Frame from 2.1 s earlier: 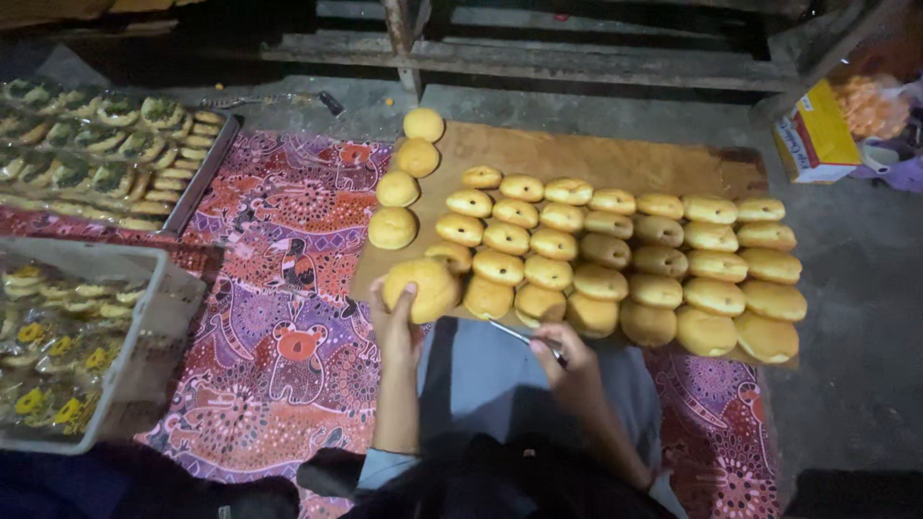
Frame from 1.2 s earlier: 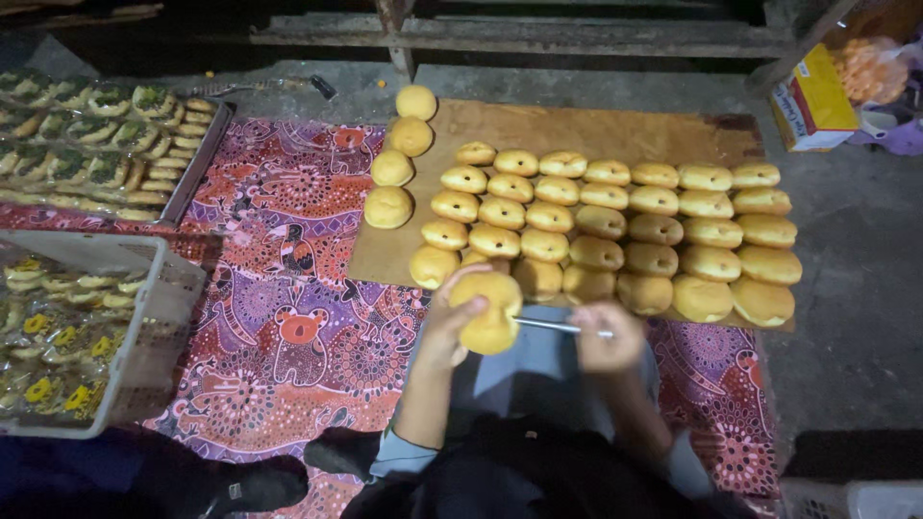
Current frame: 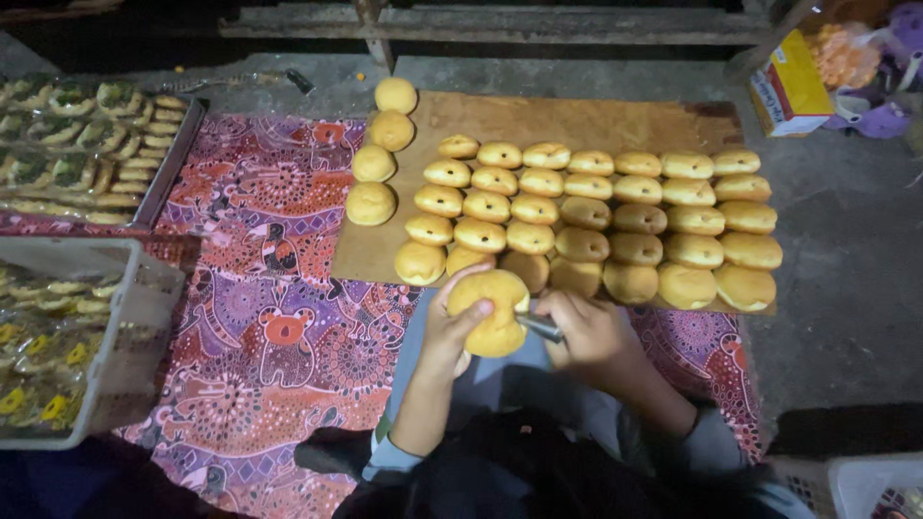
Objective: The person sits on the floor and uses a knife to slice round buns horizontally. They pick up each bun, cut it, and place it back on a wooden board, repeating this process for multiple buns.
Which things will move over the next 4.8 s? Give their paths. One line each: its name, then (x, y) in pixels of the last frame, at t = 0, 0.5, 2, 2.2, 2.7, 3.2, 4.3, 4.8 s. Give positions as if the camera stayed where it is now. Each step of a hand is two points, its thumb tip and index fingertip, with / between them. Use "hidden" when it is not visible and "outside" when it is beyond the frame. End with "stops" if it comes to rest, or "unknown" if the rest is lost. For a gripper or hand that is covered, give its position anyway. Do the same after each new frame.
small metal knife: (541, 326) (541, 319) hidden hidden hidden hidden (527, 312) (507, 301)
round golden bun: (489, 313) (494, 325) (368, 247) stops
round golden bun: (371, 203) (371, 203) (371, 203) (371, 203) (383, 189) (422, 229) (449, 287) (462, 284)
left hand: (492, 306)/(489, 269) (499, 309)/(496, 278) (359, 269)/(364, 247) (349, 228)/(345, 219) (396, 201)/(370, 173) (405, 234)/(411, 217) (433, 276)/(435, 247) (439, 269)/(445, 248)
right hand: (545, 325)/(541, 308) (523, 306)/(530, 320) (465, 379)/(464, 362) (462, 379)/(465, 368) (586, 261)/(591, 236) (480, 348)/(469, 336) (528, 309)/(541, 307) (522, 336)/(520, 330)

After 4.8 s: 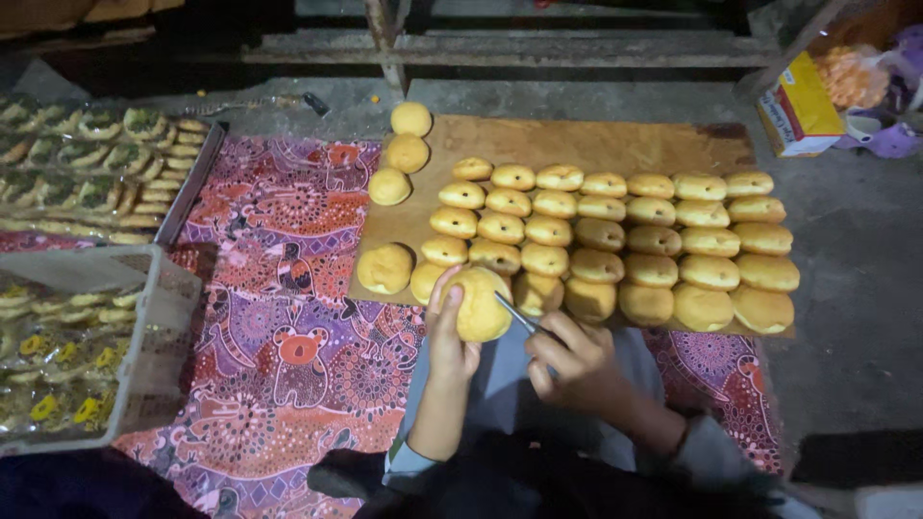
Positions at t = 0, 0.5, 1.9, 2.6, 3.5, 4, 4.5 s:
small metal knife: (522, 321) (525, 332) (531, 314) (524, 314) (616, 339) (545, 305) (511, 294)
round golden bun: (477, 304) (477, 310) (499, 334) (492, 330) (399, 237) stops
round golden bun: (388, 186) (388, 186) (388, 186) (388, 186) (388, 186) (413, 193) (473, 273)
left hand: (454, 289)/(460, 268) (468, 296)/(469, 271) (500, 312)/(501, 301) (513, 358)/(473, 309) (379, 192)/(381, 190) (403, 188)/(402, 170) (470, 252)/(471, 234)
right hand: (537, 356)/(535, 350) (542, 343)/(549, 346) (520, 300)/(527, 314) (512, 297)/(515, 305) (641, 323)/(633, 333) (559, 306)/(561, 299) (516, 285)/(524, 287)

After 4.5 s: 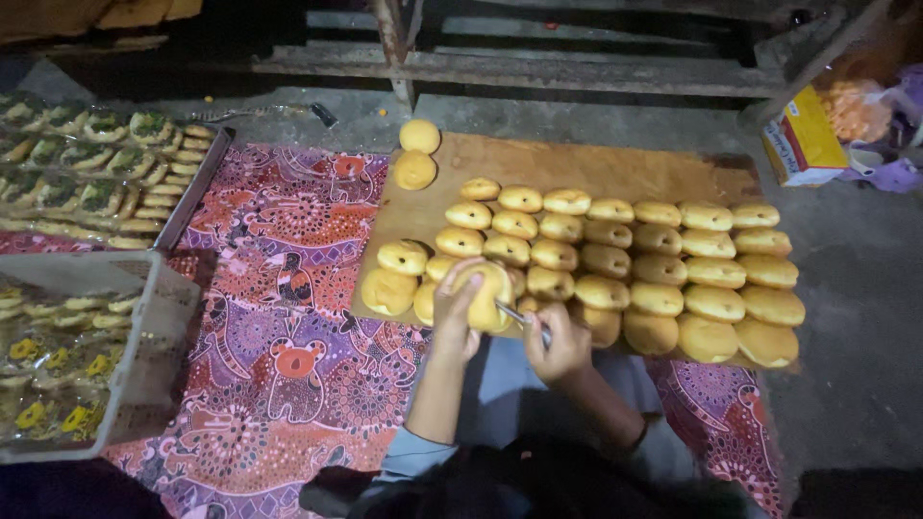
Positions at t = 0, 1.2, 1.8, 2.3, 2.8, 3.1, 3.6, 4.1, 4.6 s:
small metal knife: (522, 320) (553, 330) (559, 323) (564, 320) (623, 353) (627, 353) (570, 319) (557, 326) (570, 347)
round golden bun: (483, 297) (523, 328) (526, 325) (495, 300) (425, 232) stops
round golden bun: (414, 170) (414, 170) (414, 170) (414, 170) (414, 170) (422, 171) (457, 204) (508, 312) (532, 351)
left hand: (481, 277)/(483, 259) (513, 297)/(524, 292) (508, 293)/(519, 290) (490, 321)/(498, 275) (412, 242)/(437, 228) (414, 168)/(392, 169) (445, 196)/(441, 182) (504, 298)/(506, 267) (538, 326)/(542, 304)
right hand: (527, 311)/(535, 314) (541, 312)/(547, 324) (546, 303)/(550, 317) (578, 303)/(576, 299) (639, 335)/(638, 344) (647, 334)/(641, 348) (586, 318)/(589, 314) (565, 317)/(573, 321) (566, 321)/(569, 334)

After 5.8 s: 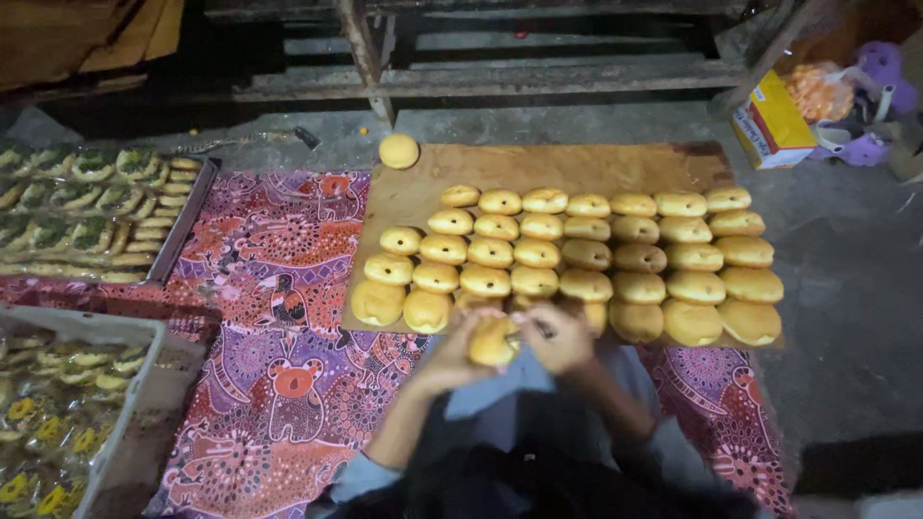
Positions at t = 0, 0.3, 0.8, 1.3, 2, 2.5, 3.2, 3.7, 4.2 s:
small metal knife: (537, 327) (587, 351) (629, 341) (638, 332) (532, 305) (548, 339) (532, 317) (579, 320) (707, 391)
round golden bun: (492, 342) (416, 217) (408, 211) stops
round golden bun: (398, 150) (398, 150) (398, 150) (405, 147) (476, 281) (503, 343) (511, 343) (480, 292) (429, 184)
left hand: (505, 375)/(501, 314) (401, 241)/(416, 213) (393, 232)/(412, 212) (416, 142)/(381, 132) (457, 271)/(459, 248) (511, 319)/(515, 297) (494, 318)/(499, 308) (484, 317)/(485, 269) (426, 187)/(445, 182)
right hand: (523, 322)/(525, 322) (611, 328)/(609, 337) (652, 322)/(645, 337) (662, 315)/(653, 325) (539, 307)/(542, 303) (538, 317)/(539, 333) (518, 305)/(527, 318) (601, 295)/(600, 307) (736, 370)/(727, 384)

